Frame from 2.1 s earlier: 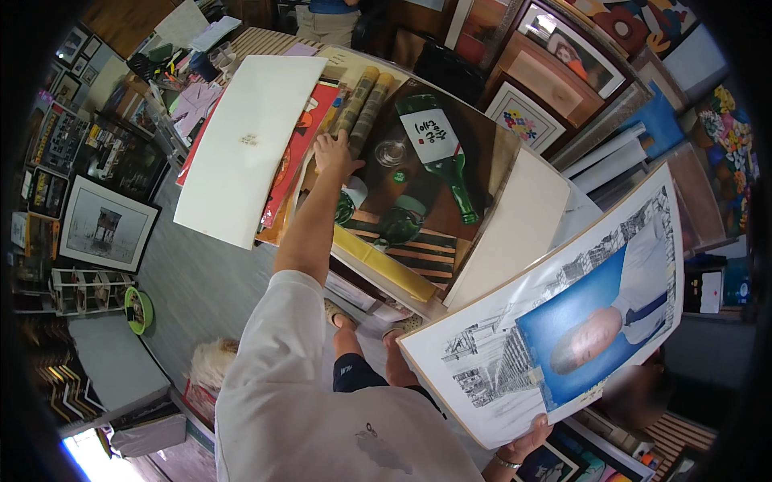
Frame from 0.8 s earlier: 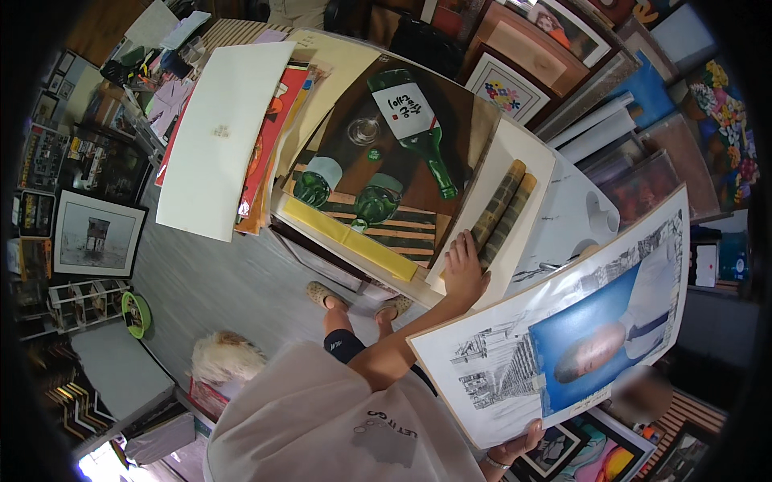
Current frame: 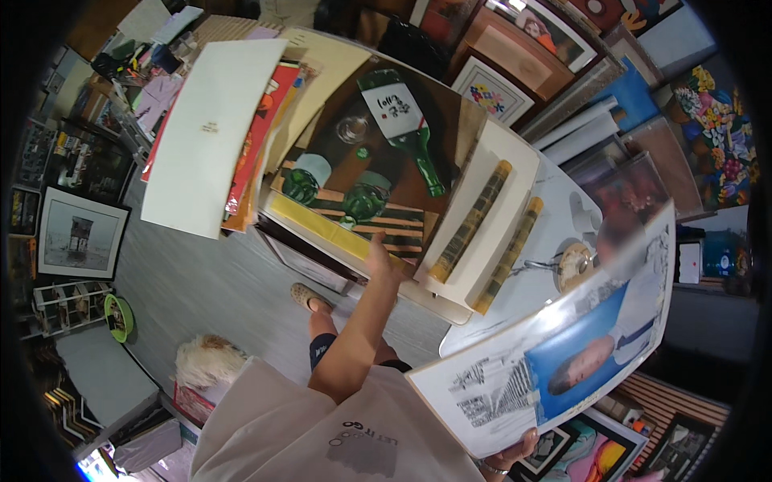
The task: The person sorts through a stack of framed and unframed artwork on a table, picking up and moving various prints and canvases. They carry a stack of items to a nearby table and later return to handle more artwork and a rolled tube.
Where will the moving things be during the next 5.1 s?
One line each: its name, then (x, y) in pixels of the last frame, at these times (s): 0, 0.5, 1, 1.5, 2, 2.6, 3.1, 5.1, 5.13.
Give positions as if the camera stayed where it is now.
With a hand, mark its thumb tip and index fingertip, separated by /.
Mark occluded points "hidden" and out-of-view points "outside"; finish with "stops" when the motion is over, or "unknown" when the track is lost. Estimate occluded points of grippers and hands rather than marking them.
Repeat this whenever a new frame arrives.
painting of green bottles: (376, 160) (384, 160) (381, 158) (378, 155) (375, 149) (372, 148) (375, 151) (374, 137) (368, 130)
blue portrait print with black-and-white sketch: (567, 349) (581, 413) (572, 412) (576, 388) (572, 375) (569, 397) (574, 389) (565, 378) (564, 376)
left hand: (384, 229)/(395, 229) (380, 229)/(391, 228) (372, 224)/(385, 223) (367, 211)/(371, 221) (358, 207)/(362, 220) (343, 193)/(324, 213) (308, 182)/(271, 174) (227, 195)/(246, 174) (217, 196)/(237, 175)
right hand: (534, 433)/(535, 406) (509, 481)/(517, 470) (513, 477)/(517, 461) (490, 462)/(521, 460) (519, 454)/(523, 441) (518, 465)/(521, 452) (507, 467)/(519, 459) (513, 456)/(519, 441) (515, 452)/(521, 436)

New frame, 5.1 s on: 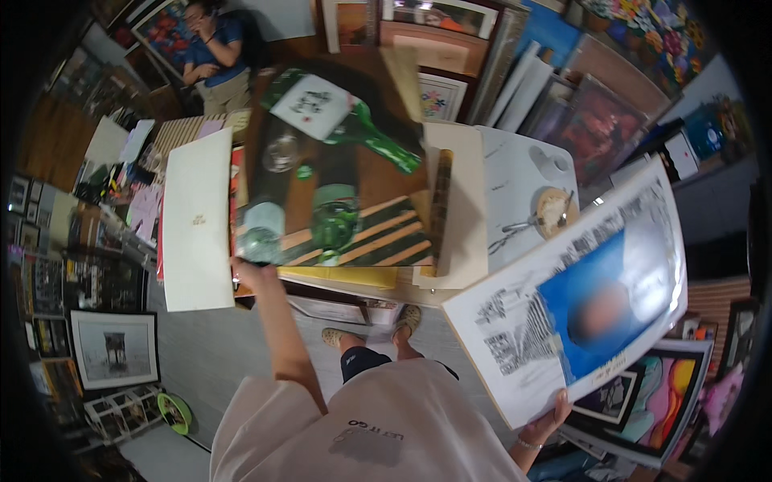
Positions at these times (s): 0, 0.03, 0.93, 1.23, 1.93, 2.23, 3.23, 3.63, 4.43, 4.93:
painting of green bottles: (332, 169) (325, 165) (165, 290) (181, 261) (226, 214) (223, 210) (308, 206) (314, 215) (327, 210) (327, 210)
blue portrait print with black-and-white sketch: (579, 301) (577, 300) (342, 198) (330, 198) (336, 197) (336, 197) hidden hidden hidden hidden
yellow and dark patterned roll: hidden hidden hidden hidden (599, 325) (599, 325) (616, 296) (527, 273) (454, 216) (444, 210)
left hand: (231, 255)/(241, 235) (223, 258)/(234, 237) (161, 390)/(158, 382) (174, 355)/(175, 348) (191, 294)/(197, 287) (185, 300)/(192, 293) (225, 279)/(236, 265) (240, 270)/(252, 268) (442, 225)/(411, 216) (433, 227)/(419, 225)
right hand: (560, 398)/(563, 382) (560, 393)/(563, 376) (374, 241)/(375, 231) (354, 232)/(366, 214) (468, 327)/(470, 321) (528, 332)/(537, 335) (582, 320)/(594, 321) (494, 301)/(504, 296) (440, 228)/(449, 225) (437, 219)/(443, 224)

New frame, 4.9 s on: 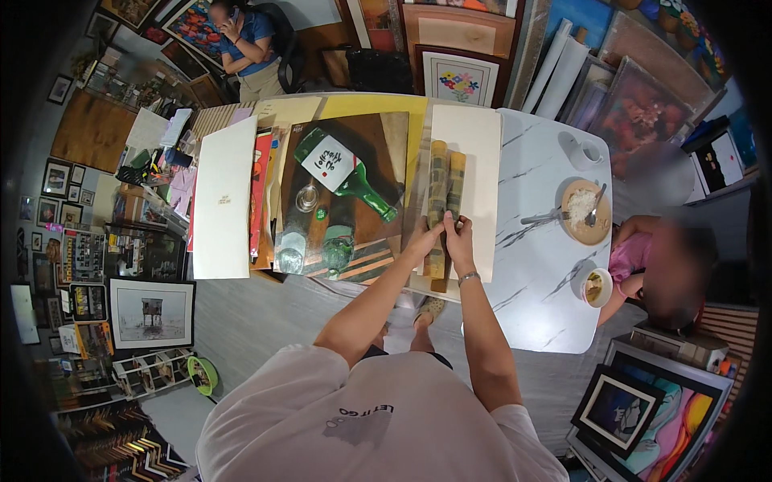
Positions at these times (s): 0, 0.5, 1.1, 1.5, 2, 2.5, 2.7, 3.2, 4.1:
yellow and dark patterned roll: (437, 202) (426, 199) (423, 240) (226, 261) (233, 202) (261, 200) (272, 213) (268, 213) (272, 196)
yellow and dark patterned roll: (454, 205) (447, 216) (433, 237) (232, 249) (228, 188) (267, 195) (278, 198) (274, 197) (277, 176)
stack of white and red prints: (226, 200) (226, 200) (226, 200) (226, 200) (239, 200) (222, 206) (224, 208) (211, 209) (192, 206)
clear plastic strip: hidden hidden (519, 230) (357, 219) (296, 202) hidden hidden hidden hidden
left hand: (442, 222)/(432, 218) (443, 229)/(428, 223) (418, 291)/(415, 260) (248, 292)/(237, 276) (225, 230)/(207, 217) (239, 222)/(228, 206) (196, 218)/(197, 219) (201, 224)/(215, 225) (208, 236)/(211, 227)
right hand: (446, 213)/(458, 218) (427, 191)/(457, 188) (541, 212)/(536, 205) (359, 231)/(360, 229) (292, 208)/(301, 211) (274, 214)/(289, 209) (280, 211)/(291, 208) (274, 209)/(306, 203) (283, 190)/(290, 193)

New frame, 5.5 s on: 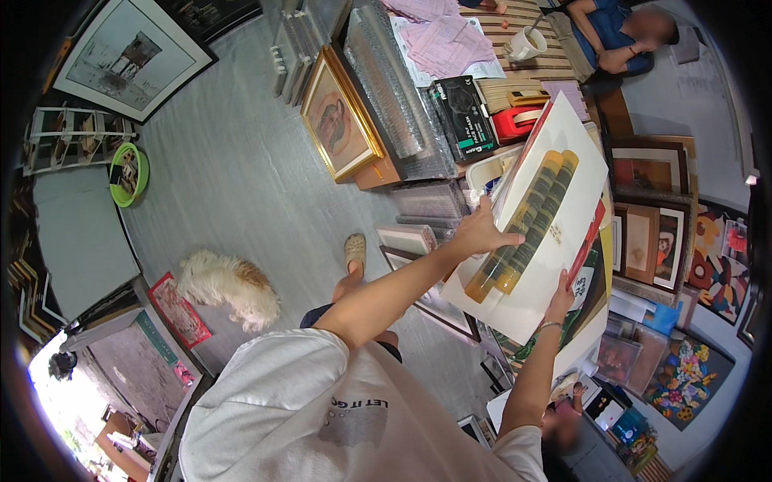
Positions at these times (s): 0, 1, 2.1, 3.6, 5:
yellow and dark patterned roll: (515, 225) (585, 285) (178, 435) (111, 440) (40, 341)
yellow and dark patterned roll: (537, 223) (611, 280) (166, 425) (107, 435) (38, 333)
stack of white and red prints: (531, 223) (590, 310) (150, 414) (103, 433) (37, 326)
clear plastic strip: hidden hidden (140, 358) (91, 407) (34, 309)
left hand: (517, 241)/(489, 207) (561, 345)/(537, 297) (188, 450)/(188, 445) (113, 435)/(123, 441) (44, 338)/(45, 337)
right hand: (565, 271)/(562, 276) (631, 309)/(634, 298) (144, 366)/(149, 355) (91, 409)/(87, 398) (35, 314)/(36, 307)

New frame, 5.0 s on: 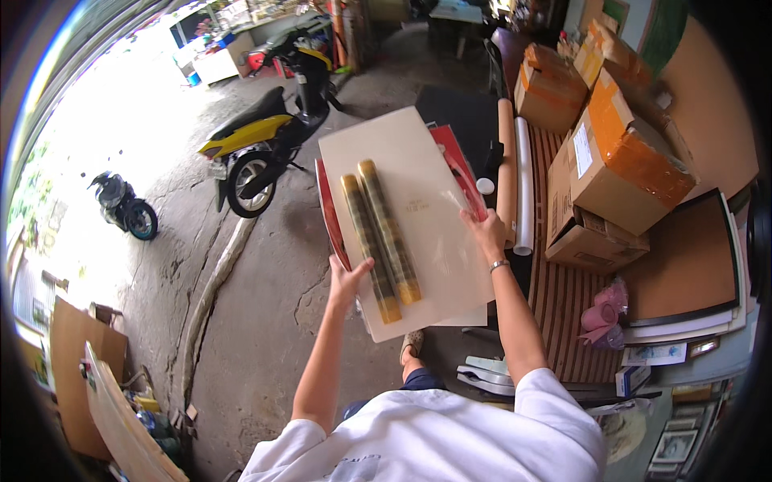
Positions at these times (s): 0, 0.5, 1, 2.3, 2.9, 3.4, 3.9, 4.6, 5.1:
yellow and dark patterned roll: (369, 248) (396, 255) (407, 248) (407, 248) (407, 248) (407, 248) hidden hidden hidden
yellow and dark patterned roll: (388, 231) (408, 249) (415, 242) (415, 242) (415, 242) (415, 242) hidden hidden hidden
stack of white and red prints: (408, 219) (415, 238) (431, 236) (431, 236) (431, 236) (431, 236) (431, 236) hidden hidden
clear plastic strip: (457, 202) (469, 240) (551, 289) (547, 297) hidden hidden hidden hidden hidden
left hand: (368, 260)/(348, 253) (382, 290)/(366, 289) (366, 282)/(357, 274) (540, 289)/(539, 285) (546, 301)/(553, 277) (503, 328)/(500, 309) (512, 424)/(505, 418) (645, 436)/(640, 436) (660, 445)/(656, 445)
right hand: (460, 213)/(480, 216) (472, 246)/(482, 253) (534, 313)/(533, 310) (545, 411)/(549, 410) (365, 463)/(364, 464) outside outside outside outside

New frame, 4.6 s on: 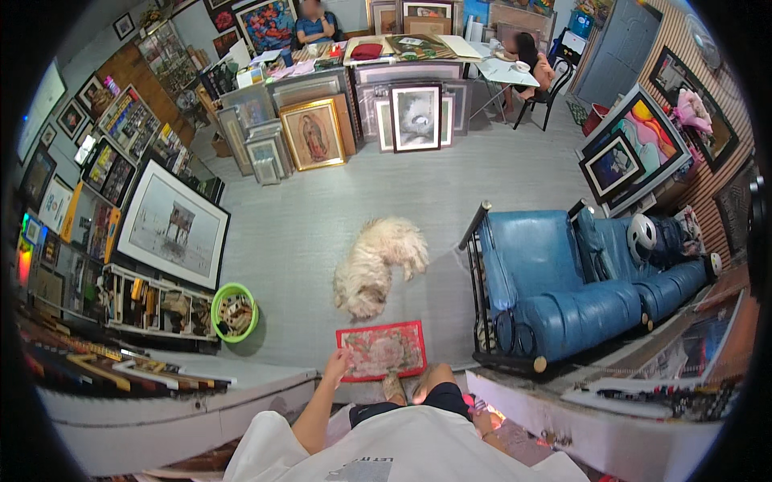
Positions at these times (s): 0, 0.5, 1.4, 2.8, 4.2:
painting of green bottles: (420, 47) (420, 47) (420, 47) (424, 45) (394, 52)
folded dark red and black cloth: (367, 51) (367, 51) (367, 51) (375, 41) (392, 68)
left hand: (349, 350)/(352, 353) (387, 246)/(388, 252) (382, 79)/(382, 84) (375, 46)/(372, 47) (408, 71)/(396, 79)
right hand: (469, 405)/(469, 413) (487, 256)/(485, 261) (468, 102)/(468, 105) (463, 52)/(466, 63) (426, 38)/(432, 46)

